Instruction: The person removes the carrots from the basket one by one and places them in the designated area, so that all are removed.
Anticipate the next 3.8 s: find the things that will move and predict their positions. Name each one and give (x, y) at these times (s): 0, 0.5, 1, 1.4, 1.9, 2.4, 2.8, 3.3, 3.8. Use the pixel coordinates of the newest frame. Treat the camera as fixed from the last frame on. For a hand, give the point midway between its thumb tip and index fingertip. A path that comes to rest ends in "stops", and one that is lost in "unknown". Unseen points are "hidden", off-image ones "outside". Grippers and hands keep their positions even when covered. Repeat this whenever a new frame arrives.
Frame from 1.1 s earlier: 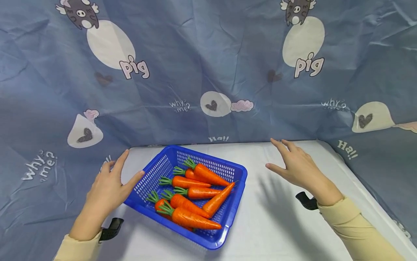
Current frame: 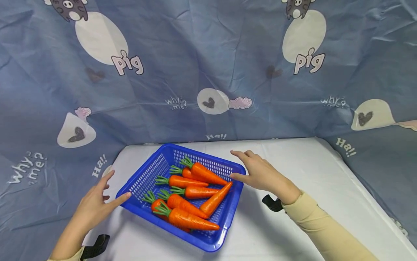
left hand: (117, 181) (117, 188) (118, 190) (118, 190) (122, 192) (123, 192) (123, 191) (122, 192) (122, 194)
right hand: (227, 163) (218, 166) (210, 167) (203, 169) (195, 171) (194, 172) (194, 177) stops

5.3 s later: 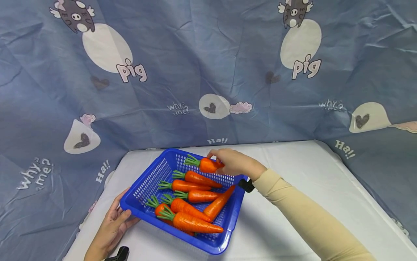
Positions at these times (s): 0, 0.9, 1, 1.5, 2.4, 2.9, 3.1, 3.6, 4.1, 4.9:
orange toy carrot: (213, 166) (233, 158) (236, 158) (247, 157) (263, 159) (268, 165) (271, 169) (271, 173) stops
right hand: (207, 167) (227, 159) (229, 158) (241, 158) (256, 161) (263, 166) (265, 169) (266, 174) (267, 174) (267, 169)

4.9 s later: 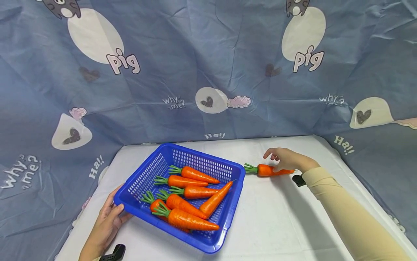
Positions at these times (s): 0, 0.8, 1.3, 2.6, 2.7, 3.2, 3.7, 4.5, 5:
right hand: (265, 165) (243, 159) (222, 163) (186, 205) (185, 208) (183, 216) (180, 219) (177, 220) (176, 218)

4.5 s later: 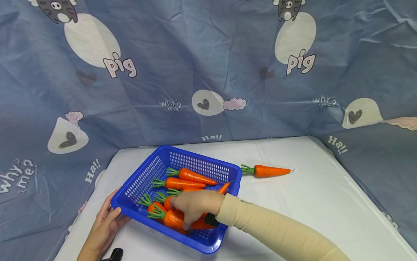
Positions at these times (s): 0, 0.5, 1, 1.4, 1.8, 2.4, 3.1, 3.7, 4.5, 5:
orange toy carrot: (182, 221) (181, 221) (182, 218) (186, 208) (190, 206) (205, 195) (228, 186) (241, 182) (259, 180) (268, 180)
right hand: (175, 222) (173, 219) (173, 216) (179, 207) (183, 204) (197, 195) (220, 186) (232, 182) (252, 181) (262, 181)

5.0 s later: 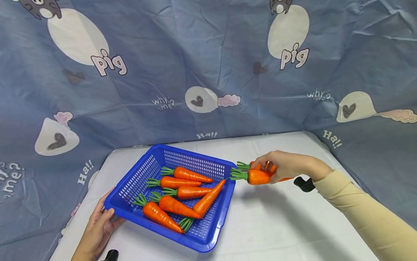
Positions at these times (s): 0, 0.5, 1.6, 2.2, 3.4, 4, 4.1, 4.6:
right hand: (257, 178) (262, 179) (263, 182) (262, 184) (262, 182) (259, 177) (258, 175) (253, 170)

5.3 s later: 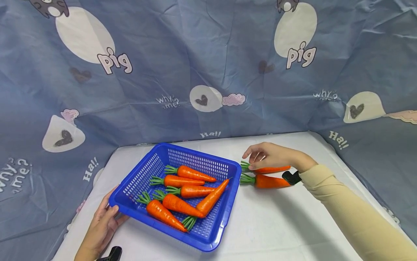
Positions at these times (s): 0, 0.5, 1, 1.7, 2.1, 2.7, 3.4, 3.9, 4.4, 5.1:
right hand: (242, 165) (235, 161) (225, 161) (210, 166) (199, 172) (187, 182) (183, 187) (178, 194) (174, 200) (169, 205)

